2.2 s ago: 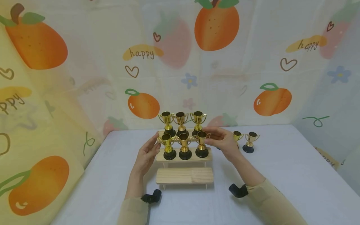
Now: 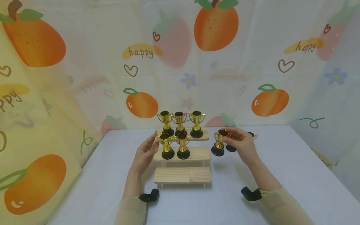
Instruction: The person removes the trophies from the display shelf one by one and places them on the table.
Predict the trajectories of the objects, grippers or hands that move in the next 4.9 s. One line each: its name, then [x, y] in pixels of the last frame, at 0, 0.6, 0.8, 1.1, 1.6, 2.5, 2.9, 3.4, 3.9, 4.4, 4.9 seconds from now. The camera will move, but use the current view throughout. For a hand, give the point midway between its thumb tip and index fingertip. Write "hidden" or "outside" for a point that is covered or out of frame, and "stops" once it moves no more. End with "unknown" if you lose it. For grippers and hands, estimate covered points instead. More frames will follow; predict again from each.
small gold trophy with black base: [219, 143] [221, 145] [221, 145] [221, 146] [221, 148] stops
right hand: [219, 135] [220, 137] [220, 137] [219, 138] [220, 140] [219, 142] [219, 143] [219, 143] [220, 140] [225, 133] [219, 130]

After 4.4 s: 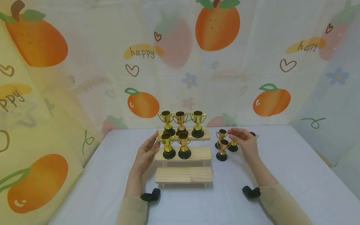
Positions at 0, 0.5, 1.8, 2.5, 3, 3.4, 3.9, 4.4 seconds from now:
small gold trophy with black base: [184, 146] [184, 146] [184, 146] [184, 146] [184, 146] [184, 146] [187, 146] [195, 146]
right hand: [226, 133] [220, 130] [189, 137] [182, 137] [181, 138] [180, 138] [184, 137] [191, 138]

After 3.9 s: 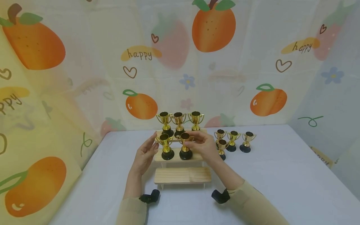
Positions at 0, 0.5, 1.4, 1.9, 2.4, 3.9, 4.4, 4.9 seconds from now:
small gold trophy with black base: [186, 146] [193, 146] [210, 143] [220, 142] [229, 141] [237, 145] [236, 147] [235, 149]
right hand: [182, 138] [190, 139] [209, 135] [220, 134] [228, 134] [235, 137] [233, 140] [233, 141]

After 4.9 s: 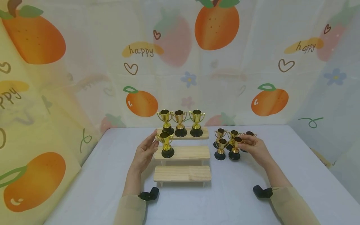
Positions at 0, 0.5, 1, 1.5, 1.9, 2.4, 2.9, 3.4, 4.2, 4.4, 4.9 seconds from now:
right hand: [233, 141] [235, 142] [234, 144] [234, 144] [233, 144] [234, 142] [237, 134] [233, 130] [201, 134] [191, 133] [173, 133]

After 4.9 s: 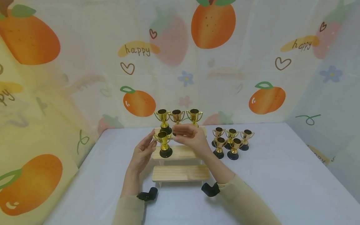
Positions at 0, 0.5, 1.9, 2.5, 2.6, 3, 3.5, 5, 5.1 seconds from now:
small gold trophy with black base: [164, 144] [164, 144] [165, 145] [171, 145] [173, 144] [181, 143] [191, 143] [231, 141] [233, 141]
right hand: [171, 133] [162, 134] [160, 136] [167, 135] [169, 135] [178, 134] [188, 133] [230, 132] [232, 132]

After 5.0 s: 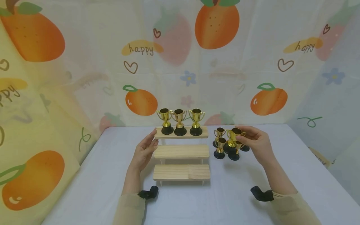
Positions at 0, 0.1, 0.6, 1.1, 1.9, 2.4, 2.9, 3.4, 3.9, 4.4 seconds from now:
small gold trophy with black base: [232, 141] [234, 142] [245, 143] [251, 146] [251, 148] [250, 148] stops
right hand: [231, 132] [234, 132] [244, 134] [250, 138] [250, 139] [249, 140] stops

